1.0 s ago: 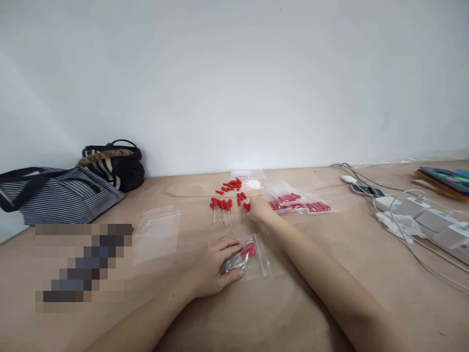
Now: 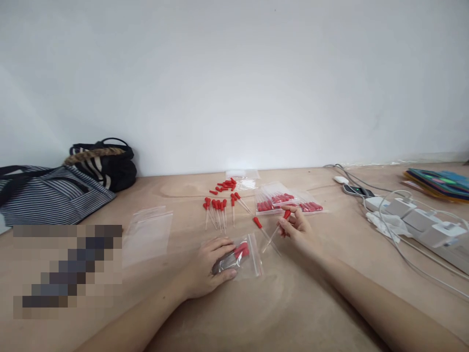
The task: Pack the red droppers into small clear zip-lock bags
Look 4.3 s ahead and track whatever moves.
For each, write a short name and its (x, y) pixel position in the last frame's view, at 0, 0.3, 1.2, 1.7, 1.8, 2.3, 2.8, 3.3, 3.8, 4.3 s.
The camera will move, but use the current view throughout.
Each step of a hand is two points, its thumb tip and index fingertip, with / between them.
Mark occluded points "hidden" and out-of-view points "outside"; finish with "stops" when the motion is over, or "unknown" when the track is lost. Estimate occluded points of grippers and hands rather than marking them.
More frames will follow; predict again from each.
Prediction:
red-bulb dropper: (278, 228) (276, 228) (242, 260) hidden hidden hidden hidden hidden hidden hidden
red-bulb dropper: (265, 233) (265, 233) (265, 233) (265, 233) (265, 233) (266, 232) (269, 236) (257, 255) (239, 265) hidden
left hand: (234, 273)/(237, 248) (234, 271)/(237, 248) (235, 273)/(239, 247) (236, 274)/(239, 240) (236, 274)/(239, 240) (236, 275)/(236, 240) (236, 275)/(237, 240) (238, 285)/(241, 245) (239, 281)/(241, 243) (239, 280)/(240, 237)
right hand: (280, 218)/(281, 209) (277, 219)/(280, 212) (256, 261)/(254, 263) (252, 254)/(253, 253) (253, 250)/(254, 249) (268, 232)/(260, 220) (269, 222)/(275, 214) (267, 250)/(272, 249) (254, 268)/(249, 267) (249, 258)/(252, 256)

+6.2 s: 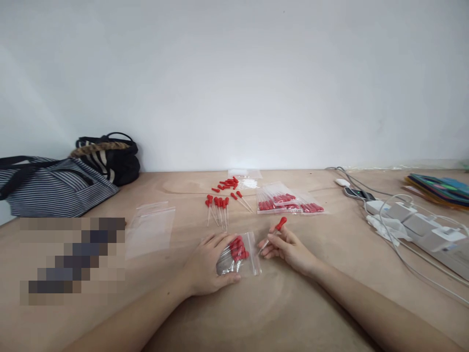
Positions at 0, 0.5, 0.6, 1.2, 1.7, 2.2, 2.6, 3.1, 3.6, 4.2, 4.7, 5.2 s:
clear zip-lock bag: (237, 255) (238, 255) (238, 255) (238, 255) (237, 254) (237, 255) (237, 256) (266, 258) (258, 243) (254, 240) stops
red-bulb dropper: (273, 236) (270, 238) (270, 240) (251, 260) (236, 266) hidden hidden hidden hidden hidden hidden hidden
left hand: (238, 278)/(236, 236) (238, 278)/(236, 236) (238, 278)/(236, 236) (238, 278)/(235, 236) (238, 278)/(237, 237) (239, 278)/(237, 238) (239, 281)/(238, 239) (258, 268)/(271, 257) (242, 273)/(248, 263) (241, 267)/(248, 268) (242, 257)/(245, 260) (241, 254)/(242, 257)
right hand: (268, 235)/(271, 235) (282, 221)/(274, 232) (281, 221)/(273, 233) (263, 263)/(260, 255) (248, 269)/(253, 258) (250, 259)/(249, 261) (258, 256)/(250, 262) (284, 249)/(277, 250) (277, 278)/(270, 255) (271, 263)/(265, 262) (273, 256)/(271, 255) (269, 255)/(268, 254)

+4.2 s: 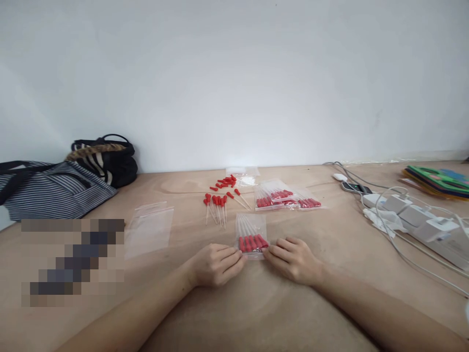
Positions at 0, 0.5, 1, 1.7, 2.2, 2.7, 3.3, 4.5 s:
clear zip-lock bag: (252, 237) (250, 235) (251, 235) (252, 233) (248, 232) (245, 230) (246, 230) (185, 211)
left hand: (239, 263)/(247, 265) (241, 254)/(244, 257) (239, 251)/(241, 254) (238, 251)/(242, 253) (240, 251)/(242, 251) (236, 247)/(241, 248) (231, 252)/(241, 251) (168, 218)/(185, 211)
right hand: (269, 259)/(264, 258) (271, 252)/(269, 251) (267, 251)/(266, 251) (259, 249)/(257, 250) (251, 251)/(252, 252) (257, 246)/(255, 247) (269, 241)/(258, 235) (263, 240)/(252, 235)

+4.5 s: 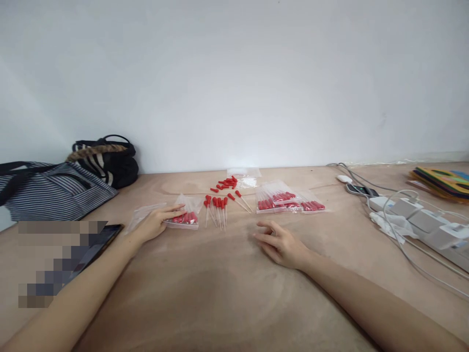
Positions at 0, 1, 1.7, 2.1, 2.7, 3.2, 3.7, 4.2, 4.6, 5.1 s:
clear zip-lock bag: (145, 221) (155, 214) (204, 261) (209, 259) (216, 256) (216, 255) (220, 253) stops
pair of red-bulb droppers: (238, 200) (238, 200) (238, 200) (244, 211) (260, 244) (260, 243) (255, 237) (264, 226) (264, 228) (249, 247)
left hand: (168, 220)/(186, 213) (149, 205)/(152, 197) (240, 277)/(240, 241) (243, 266)/(242, 238) (249, 280)/(242, 230) (250, 280)/(242, 230) (252, 270)/(244, 229) stops
right hand: (265, 244)/(253, 239) (261, 242)/(253, 240) (236, 198)/(239, 195) unknown

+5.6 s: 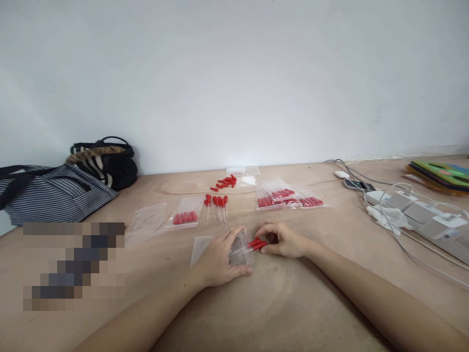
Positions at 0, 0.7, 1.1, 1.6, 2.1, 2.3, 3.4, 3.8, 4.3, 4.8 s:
clear zip-lock bag: (221, 250) (221, 251) (215, 256) (214, 256) (214, 256) (214, 256) (216, 254) stops
pair of red-bulb droppers: (248, 247) (236, 249) (231, 252) (229, 252) (229, 252) (229, 252) (232, 251) stops
small bunch of red-bulb droppers: (224, 207) (224, 207) (225, 206) (227, 206) (238, 211) (247, 216) (267, 232) (277, 241) (277, 244) (278, 251)
left hand: (252, 273)/(246, 229) (251, 270)/(246, 228) (243, 278)/(241, 234) (242, 279)/(240, 235) (242, 277)/(240, 235) (243, 278)/(240, 235) (245, 277)/(239, 230) stops
right hand: (262, 254)/(255, 243) (253, 236)/(251, 235) (221, 208)/(228, 204) (229, 211)/(229, 209) (234, 216)/(238, 215) (244, 221)/(246, 220) (255, 221)/(259, 219) (263, 230)/(262, 227) (275, 226)/(280, 227) (281, 256)/(279, 250)

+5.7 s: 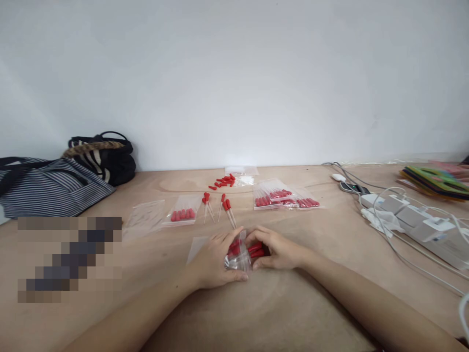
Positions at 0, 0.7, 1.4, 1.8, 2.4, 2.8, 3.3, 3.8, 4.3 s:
small bunch of red-bulb droppers: (251, 253) (234, 257) hidden hidden hidden hidden hidden hidden hidden
red-bulb dropper: (231, 212) (231, 212) (230, 207) (242, 205) (271, 227) (256, 238) (241, 255) hidden hidden
red-bulb dropper: (228, 213) (228, 213) (228, 213) (235, 211) (247, 211) stops
left hand: (247, 281)/(244, 230) (247, 279)/(245, 230) (236, 286)/(237, 234) (238, 284)/(237, 235) (238, 281)/(238, 235) (239, 282)/(238, 234) (239, 280)/(239, 234) (238, 283)/(239, 235) (245, 300)/(245, 236)
right hand: (254, 270)/(248, 249) (241, 264)/(241, 260) (226, 212)/(231, 208) (235, 207)/(237, 198) (272, 214)/(275, 211) (261, 224)/(262, 226) (248, 256)/(249, 253) (237, 261)/(238, 262) (235, 266)/(242, 256)

